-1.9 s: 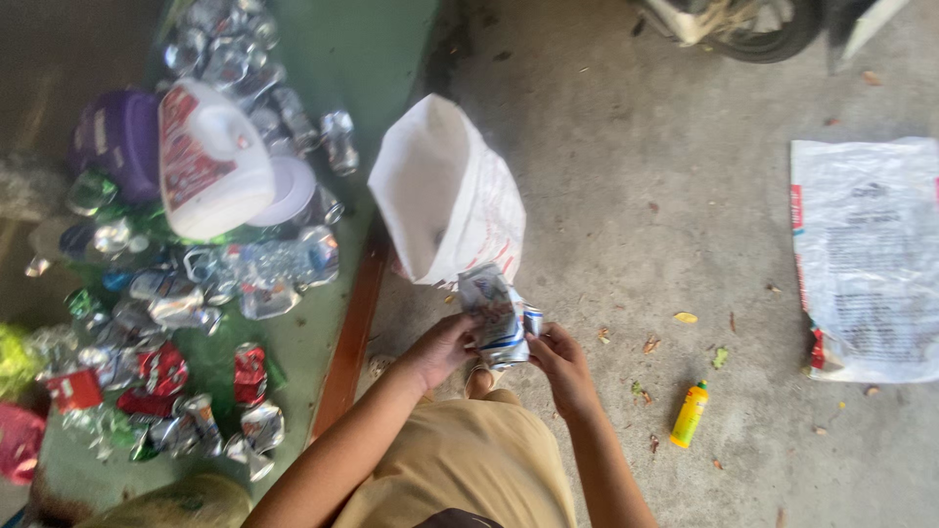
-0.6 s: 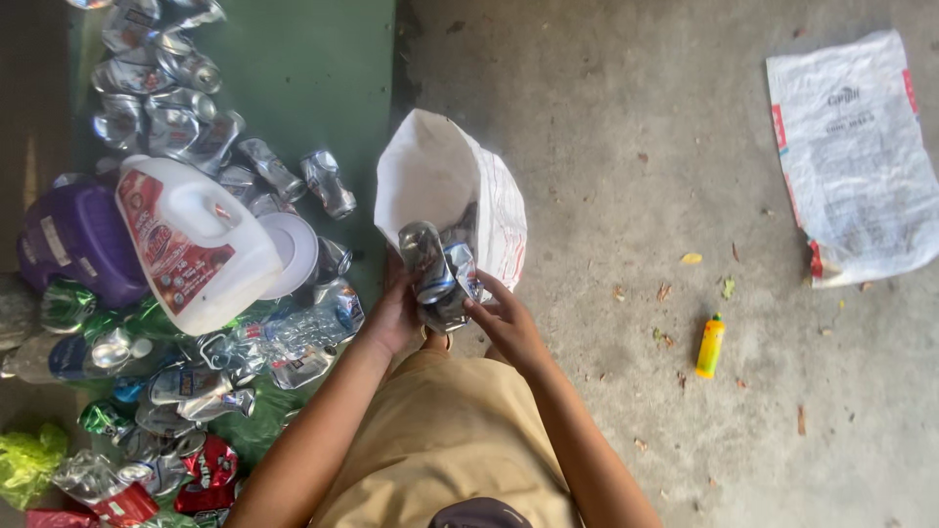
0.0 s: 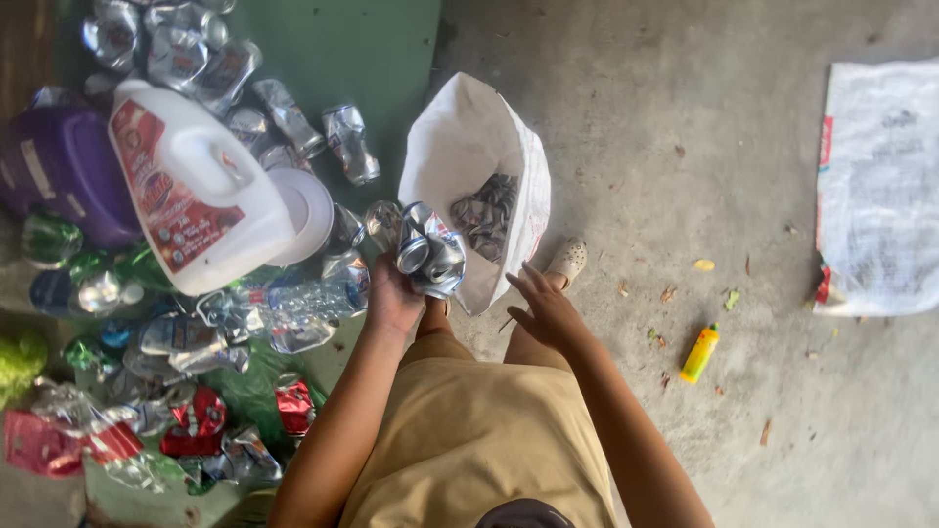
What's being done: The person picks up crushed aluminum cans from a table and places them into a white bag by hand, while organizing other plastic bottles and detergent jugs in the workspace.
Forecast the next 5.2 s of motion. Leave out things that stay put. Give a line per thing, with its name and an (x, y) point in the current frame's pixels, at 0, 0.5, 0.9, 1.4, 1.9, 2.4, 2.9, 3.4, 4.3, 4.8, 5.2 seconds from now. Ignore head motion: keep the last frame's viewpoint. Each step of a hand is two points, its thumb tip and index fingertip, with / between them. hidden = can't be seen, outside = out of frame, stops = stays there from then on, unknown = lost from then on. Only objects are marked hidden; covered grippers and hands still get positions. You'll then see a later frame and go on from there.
bunch of crushed silver cans: (421, 246) (455, 239) (453, 234) (474, 212) (441, 227) (418, 238) (428, 231) (488, 234) (499, 225) (517, 218) (529, 211)
white woven bag: (475, 191) (475, 191) (475, 191) (475, 191) (488, 205) (472, 206) (476, 206) (480, 214) (494, 204) (507, 182) (506, 182)
left hand: (391, 249)/(409, 239) (427, 236)/(445, 224) (420, 234)/(436, 221) (443, 202)/(462, 188) (406, 221)/(426, 210) (381, 234)/(403, 225) (397, 222)/(413, 215) (481, 223)/(482, 239) (494, 217)/(491, 234) (518, 218)/(506, 224) (529, 219)/(515, 218)
right hand: (511, 311)/(508, 275) (581, 288)/(587, 276) (572, 244)/(590, 205) (545, 280)/(549, 249) (537, 264)/(535, 220) (512, 258)/(502, 257) (526, 263)/(525, 258) (555, 270)/(552, 269) (571, 269)/(578, 237) (579, 253)/(584, 223) (596, 258)/(603, 228)

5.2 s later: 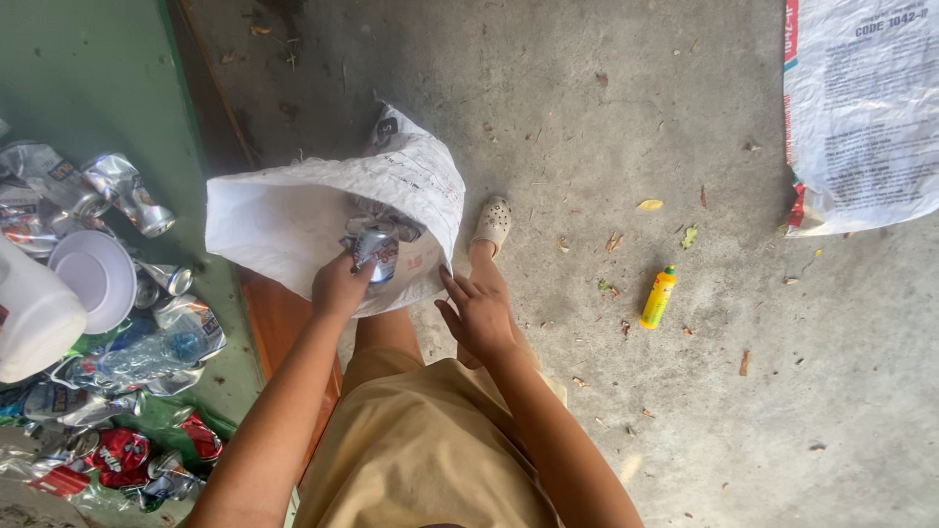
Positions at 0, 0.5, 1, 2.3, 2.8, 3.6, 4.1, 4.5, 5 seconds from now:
white woven bag: (345, 220) (339, 232) (343, 241) (349, 177) stops
crushed red can: (196, 470) (196, 470) (196, 470) (196, 470) (196, 470) (196, 470) (196, 470) (244, 441) (222, 482)
left hand: (374, 261)/(363, 258) (351, 282)/(339, 248) (182, 317)/(162, 294) (346, 449)/(314, 440) (310, 524)/(293, 521) (325, 515)/(326, 519) (299, 494)/(285, 509) (311, 470)/(286, 466) (293, 495)/(269, 497)
right hand: (439, 305)/(443, 267) (434, 308)/(441, 271) (361, 299)/(371, 254) (326, 393)/(341, 351) (329, 437)/(283, 426) (279, 445)/(251, 444) (252, 436)/(219, 444) (270, 407)/(238, 398) (253, 450)/(257, 438)

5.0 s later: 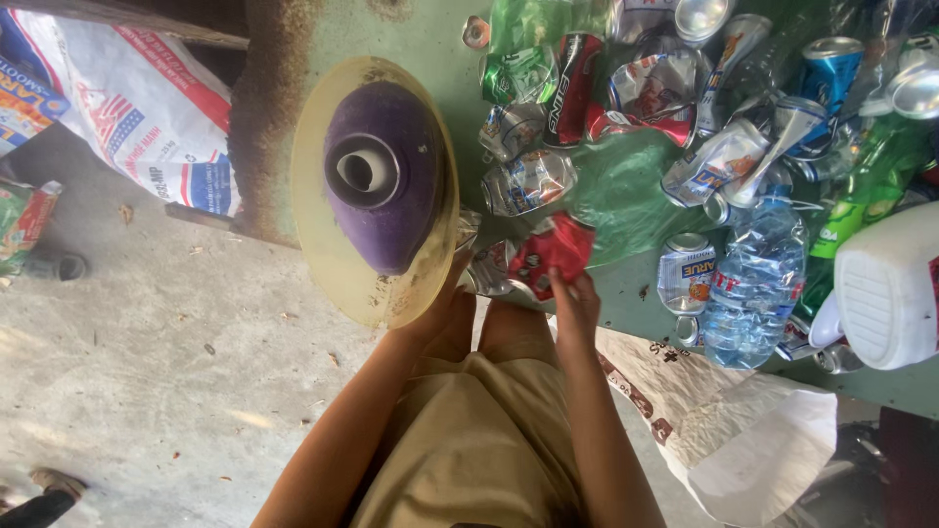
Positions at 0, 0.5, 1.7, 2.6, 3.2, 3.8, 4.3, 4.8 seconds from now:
crushed red can: (552, 252) (492, 236) (571, 315) (637, 411) (696, 489) (705, 486) (692, 493) (688, 487)
crushed silver can: (465, 235) (443, 258) (506, 276) (670, 443) outside (763, 525) (754, 523) outside
left hand: (462, 290)/(466, 250) (441, 303)/(443, 260) (489, 287)/(482, 268) (679, 480)/(675, 448) outside outside outside outside
right hand: (554, 271)/(555, 262) (491, 249)/(492, 240) (571, 336)/(577, 328) (632, 475)/(652, 458) outside outside outside outside

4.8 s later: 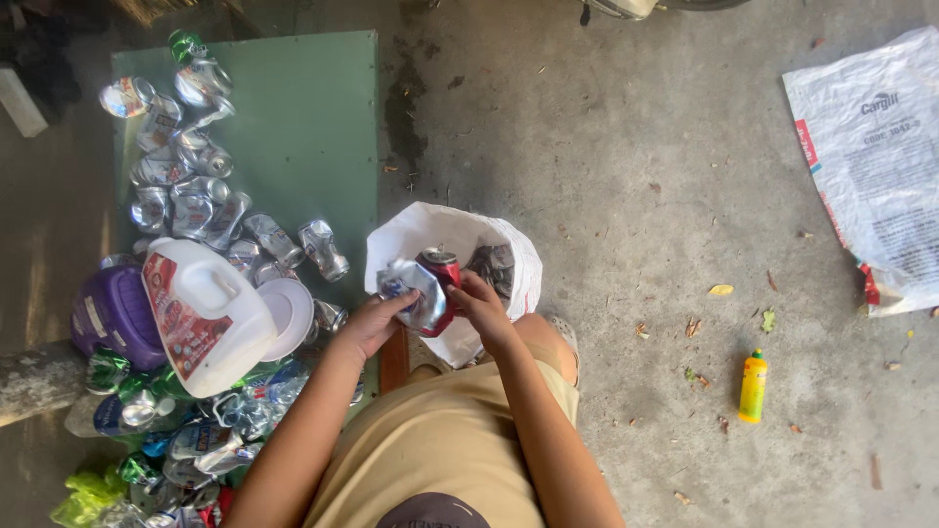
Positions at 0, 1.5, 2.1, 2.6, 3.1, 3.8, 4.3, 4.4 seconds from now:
white woven bag: (458, 279) (407, 257) (408, 254) stops
crushed silver can: (268, 493) (268, 493) (268, 493) (268, 493) (268, 493) (288, 483) (272, 481) (269, 478)
left hand: (411, 294)/(418, 286) (386, 344)/(365, 327) (374, 352)/(352, 337) (286, 369)/(282, 360) (233, 457)/(224, 451) (307, 466)/(271, 469) (276, 473)/(263, 479) (273, 473)/(257, 479)
right hand: (452, 289)/(446, 283) (481, 278)/(478, 279) (461, 277)/(455, 272) (361, 284)/(351, 262) (281, 339)/(263, 325) (315, 358)/(307, 348) (303, 352)/(306, 347) (304, 355)/(305, 351)

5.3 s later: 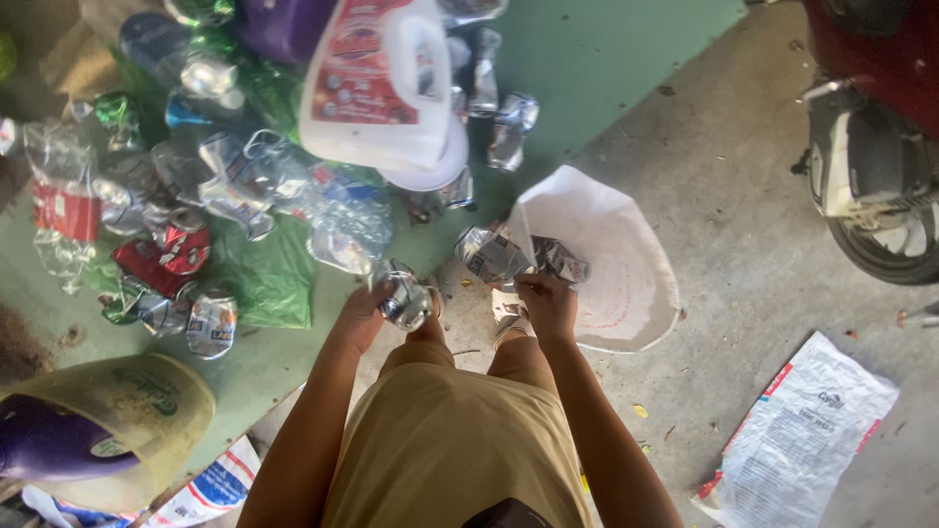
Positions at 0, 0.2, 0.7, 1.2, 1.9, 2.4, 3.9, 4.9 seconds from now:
crushed silver can: (401, 295) (472, 302) (602, 329) (659, 357) hidden hidden hidden hidden
crushed silver printed can: (491, 255) (521, 276) (646, 331) (674, 371) hidden hidden hidden hidden
clear plastic water bottle: (323, 194) (323, 194) (323, 194) (323, 194) (323, 194) (323, 194) (323, 194) (360, 248)
crushed silver Larue can: (340, 248) (340, 248) (340, 248) (340, 248) (340, 248) (340, 248) (340, 248) (331, 273)
left hand: (386, 284)/(398, 273) (469, 285)/(476, 270) (621, 331)/(611, 309) (683, 355)/(670, 331) (618, 328)/(605, 279) (526, 319)/(519, 281) (282, 243)/(262, 221) (340, 285)/(347, 280)
right hand: (519, 288)/(517, 280) (554, 305)/(553, 297) (647, 356)/(659, 326) (689, 383)/(688, 358) (617, 352)/(626, 316) (619, 348)/(633, 358) (381, 280)/(375, 259) (371, 284)/(382, 268)

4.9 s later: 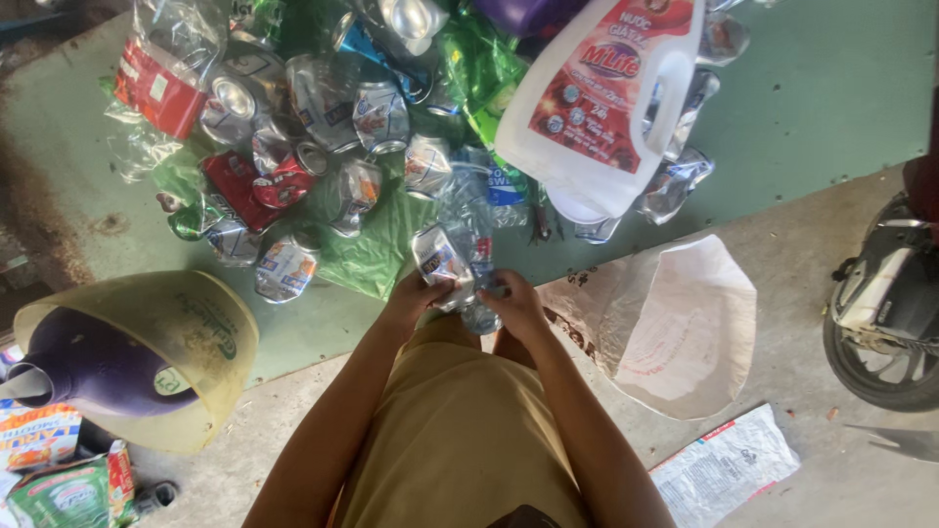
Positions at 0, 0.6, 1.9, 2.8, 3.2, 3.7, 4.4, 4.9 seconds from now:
clear plastic water bottle: (469, 242) (516, 273) (763, 142) stops
crushed silver Larue can: (442, 264) (447, 263) (452, 321) (498, 293) (491, 292) (457, 288) (376, 362) (389, 397)
crushed silver Larue can: hidden hidden (436, 272) (436, 272) (436, 272) (445, 282) (457, 295) (487, 345)
crushed silver and orange can: (354, 195) (354, 195) (354, 195) (354, 195) (353, 199) (434, 262) (348, 343) (361, 379)
left hand: (450, 281)/(451, 273) (445, 278)/(449, 273) (441, 320)/(437, 313) (405, 267)/(402, 256) (374, 240)/(374, 205) (426, 288)/(432, 268) (358, 364)/(359, 347) (371, 397)/(371, 380)
right hand: (480, 292)/(488, 275) (557, 322)/(549, 308) (585, 307)/(609, 274) (512, 292)/(511, 284) (502, 295)/(505, 287) (472, 292)/(468, 274) (459, 318)/(456, 304) (499, 366)/(520, 332)

